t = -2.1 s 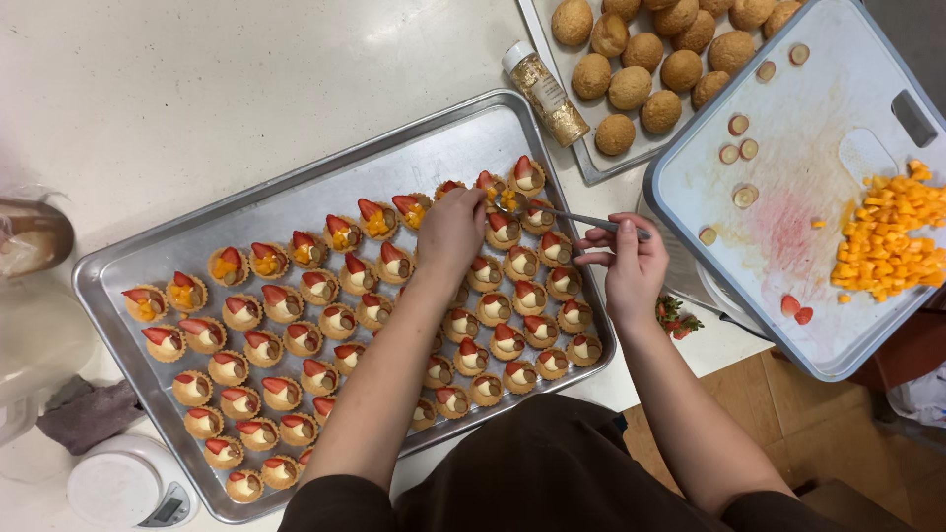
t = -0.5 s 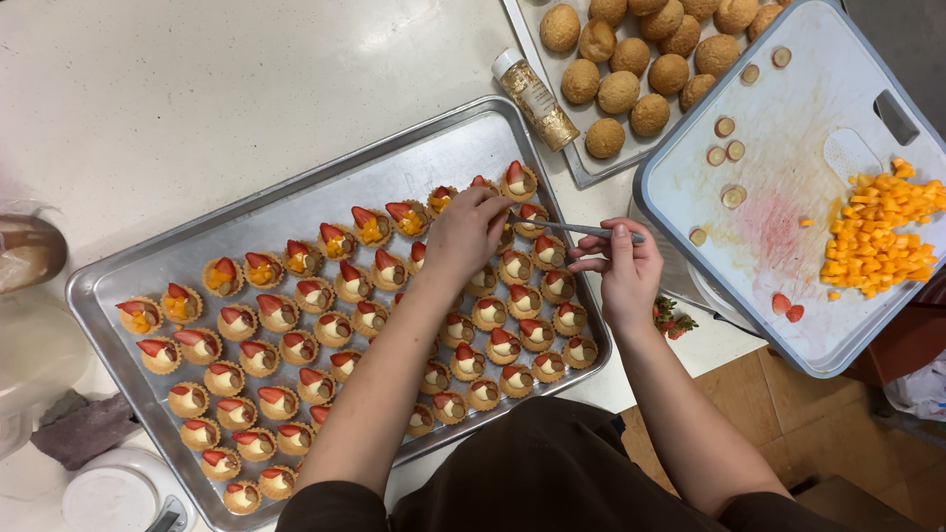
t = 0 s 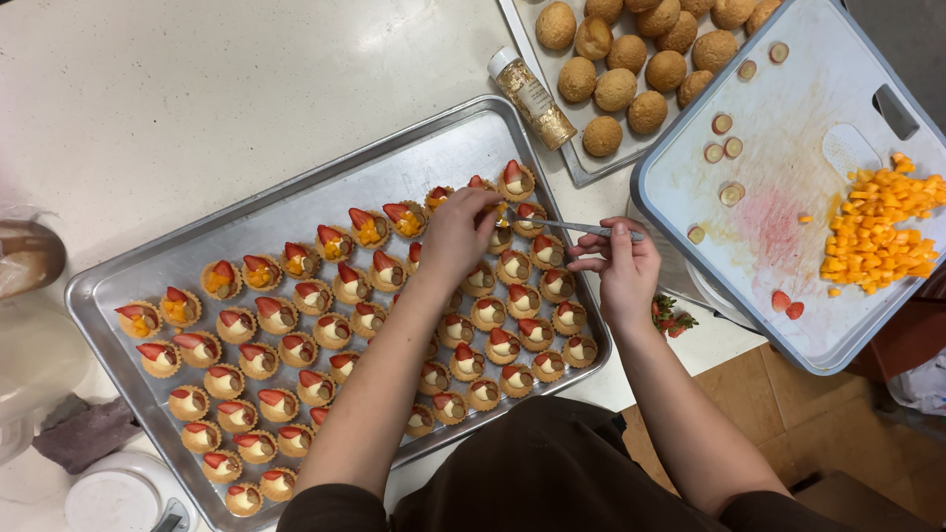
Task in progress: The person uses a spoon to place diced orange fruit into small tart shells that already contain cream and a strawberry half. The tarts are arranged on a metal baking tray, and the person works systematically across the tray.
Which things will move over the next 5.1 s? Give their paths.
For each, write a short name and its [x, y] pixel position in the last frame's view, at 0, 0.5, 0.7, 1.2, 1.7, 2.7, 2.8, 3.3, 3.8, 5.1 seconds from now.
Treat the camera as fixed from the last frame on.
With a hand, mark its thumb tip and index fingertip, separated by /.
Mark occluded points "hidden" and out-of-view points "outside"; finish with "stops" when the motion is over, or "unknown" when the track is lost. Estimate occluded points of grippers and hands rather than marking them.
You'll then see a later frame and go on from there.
left hand: [495, 214]/[499, 196] [484, 213]/[492, 201] [475, 216]/[488, 206] [470, 214]/[487, 204] [471, 212]/[475, 197] [462, 216]/[477, 203] [461, 214]/[477, 198] [466, 221]/[480, 207] [492, 204]/[493, 190] [470, 207]/[489, 192]

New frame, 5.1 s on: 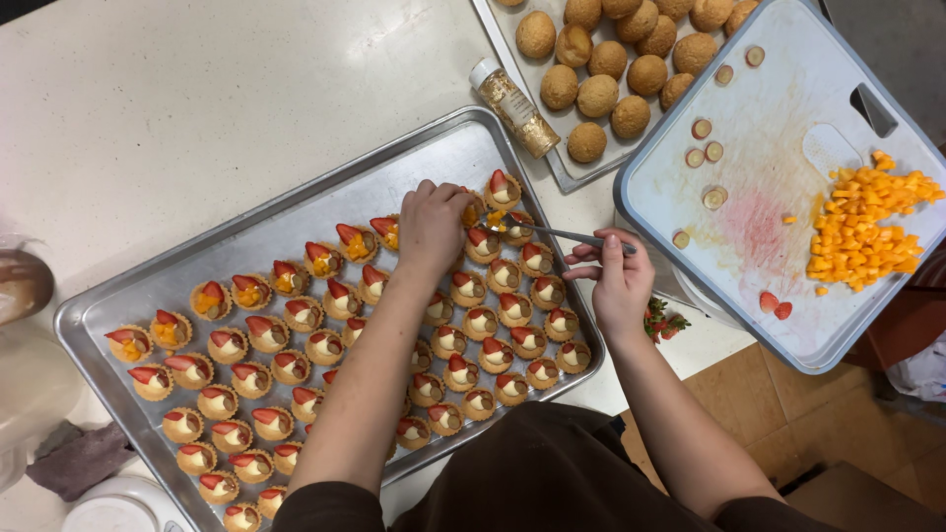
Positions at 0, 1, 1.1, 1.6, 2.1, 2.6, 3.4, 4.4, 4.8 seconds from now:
long metal spoon: [559, 233] [572, 229] [573, 228] [573, 226] [570, 228] [571, 230] [575, 232] [571, 248] [696, 308]
spoonful of diced orange fruit: [495, 220] hidden hidden [517, 196] [514, 199] [508, 199] [500, 199] [461, 203] [461, 203]
left hand: [453, 215]/[472, 199] [509, 213]/[515, 199] [510, 210]/[516, 199] [496, 202]/[498, 197] [499, 200]/[508, 186] [500, 204]/[499, 202] [487, 204]/[490, 194] [476, 226]/[481, 210] [562, 279]/[575, 261]
right hand: [612, 238]/[597, 234] [624, 235]/[609, 235] [625, 236]/[608, 235] [622, 244]/[607, 237] [616, 246]/[602, 237] [613, 249]/[600, 240] [617, 257]/[607, 246] [613, 277]/[603, 264] [779, 350]/[759, 333]

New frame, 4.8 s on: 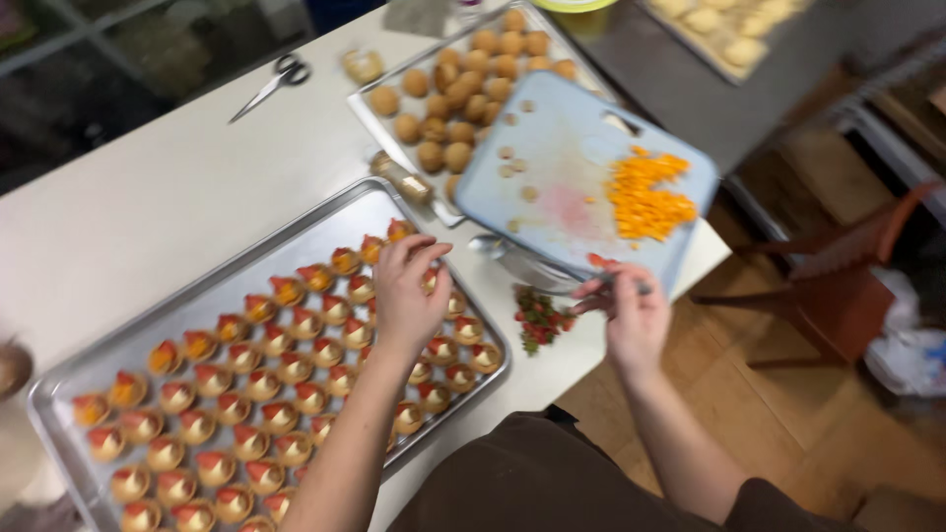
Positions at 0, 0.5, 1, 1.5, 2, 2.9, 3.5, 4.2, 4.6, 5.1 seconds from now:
long metal spoon: [559, 267] [764, 201] [710, 194] [705, 210] [588, 269] [438, 356] [324, 406] [178, 440] [179, 426] [171, 430]
spoonful of diced orange fruit: hidden hidden hidden [623, 221] [512, 291] [369, 371] [261, 447] [118, 472] [123, 452] [122, 453]
left hand: [442, 270]/[446, 252] [570, 288]/[574, 269] [620, 268]/[628, 251] [641, 249]/[634, 211] [520, 304]/[498, 273] [327, 392]/[327, 389] outside [102, 499]/[88, 489] [115, 470]/[101, 459] [141, 457]/[133, 446]
right hand: [627, 278]/[611, 272] [821, 194]/[801, 196] [766, 177]/[743, 185] [777, 190]/[755, 199] [651, 242]/[632, 252] [498, 339]/[482, 344] [363, 373]/[354, 381] [207, 418]/[206, 415] [209, 409]/[210, 406] [192, 419]/[194, 412]

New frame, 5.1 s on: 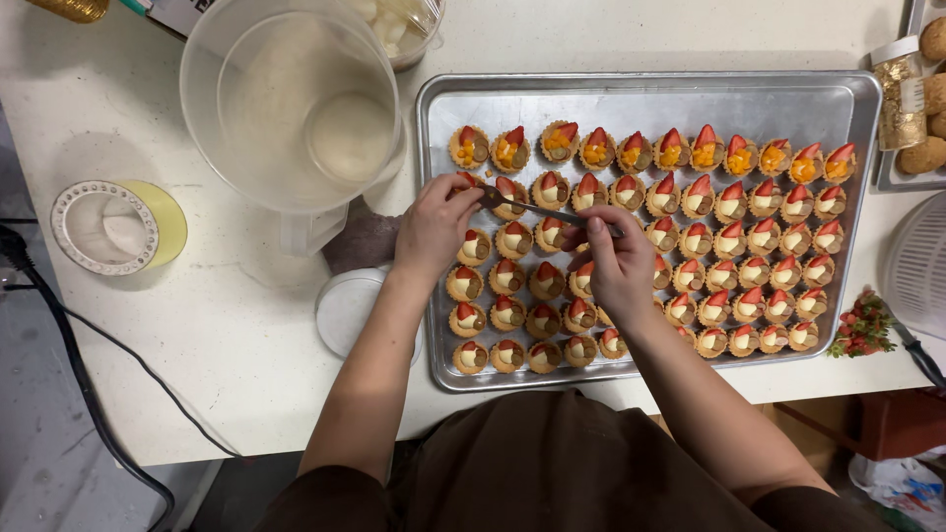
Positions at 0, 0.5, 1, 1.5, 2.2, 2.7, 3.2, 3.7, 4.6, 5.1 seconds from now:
long metal spoon: [550, 213] [576, 207] [572, 208] [553, 204] [732, 272] outside outside outside [611, 215] [598, 208]
spoonful of diced orange fruit: hidden hidden hidden hidden hidden hidden outside outside [540, 213] [538, 208]
left hand: [478, 208]/[480, 193] [462, 201]/[464, 186] [459, 201]/[461, 186] [453, 208]/[456, 197] [591, 245]/[607, 223] [861, 353]/[885, 340] outside outside [531, 225]/[528, 209] [523, 215]/[526, 205]
right hand: [594, 223]/[583, 214] [634, 223]/[621, 213] [629, 222]/[617, 214] [596, 219]/[585, 209] [821, 319]/[801, 300] outside outside outside [670, 213]/[650, 209] [642, 205]/[623, 201]

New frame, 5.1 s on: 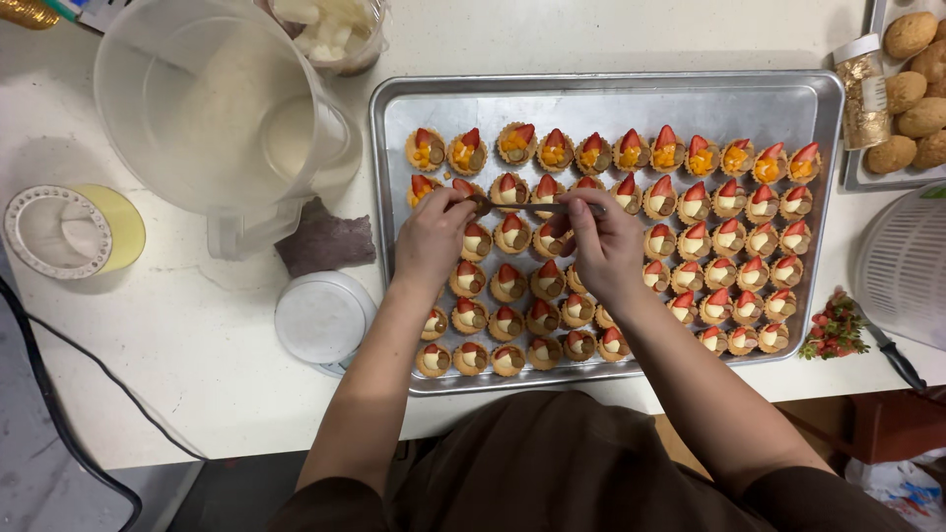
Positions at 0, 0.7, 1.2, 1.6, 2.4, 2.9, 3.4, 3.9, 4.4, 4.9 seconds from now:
long metal spoon: [535, 207] [537, 213] [536, 208] [565, 215] [664, 256] outside outside outside [811, 285] [615, 218]
spoonful of diced orange fruit: hidden hidden hidden hidden hidden hidden hidden outside [717, 271] [553, 216]
left hand: [470, 214]/[472, 204] [465, 213]/[463, 201] [459, 209]/[459, 196] [464, 209]/[464, 193] [447, 212]/[449, 201] [763, 304]/[781, 292] outside outside [694, 298]/[687, 283] [542, 228]/[541, 210]
right hand: [575, 203]/[560, 199] [578, 210]/[567, 205] [570, 213]/[560, 208] [609, 221]/[596, 215] [730, 278]/[710, 266] outside outside outside [902, 291]/[870, 286] [663, 219]/[647, 213]

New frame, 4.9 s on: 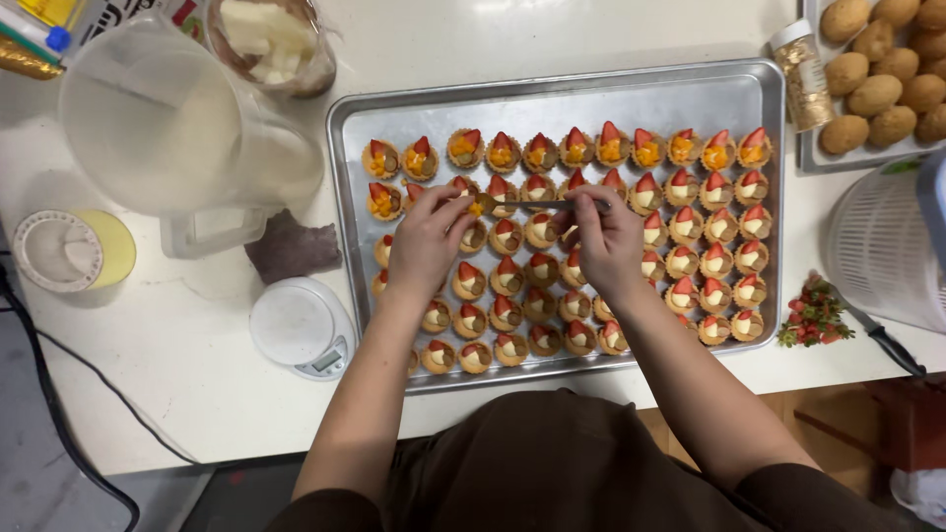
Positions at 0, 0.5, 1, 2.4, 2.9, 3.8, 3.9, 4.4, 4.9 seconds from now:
spoonful of diced orange fruit: [477, 207] [479, 194] [484, 192] [491, 192] [485, 196] [472, 207] stops
right hand: [582, 200]/[569, 196] [560, 190]/[551, 189] [568, 193]/[561, 191] [579, 193]/[570, 191] [571, 196]/[563, 194] [575, 193]/[567, 188] [566, 195]/[558, 190] [552, 205]/[549, 200] [548, 212]/[545, 205]

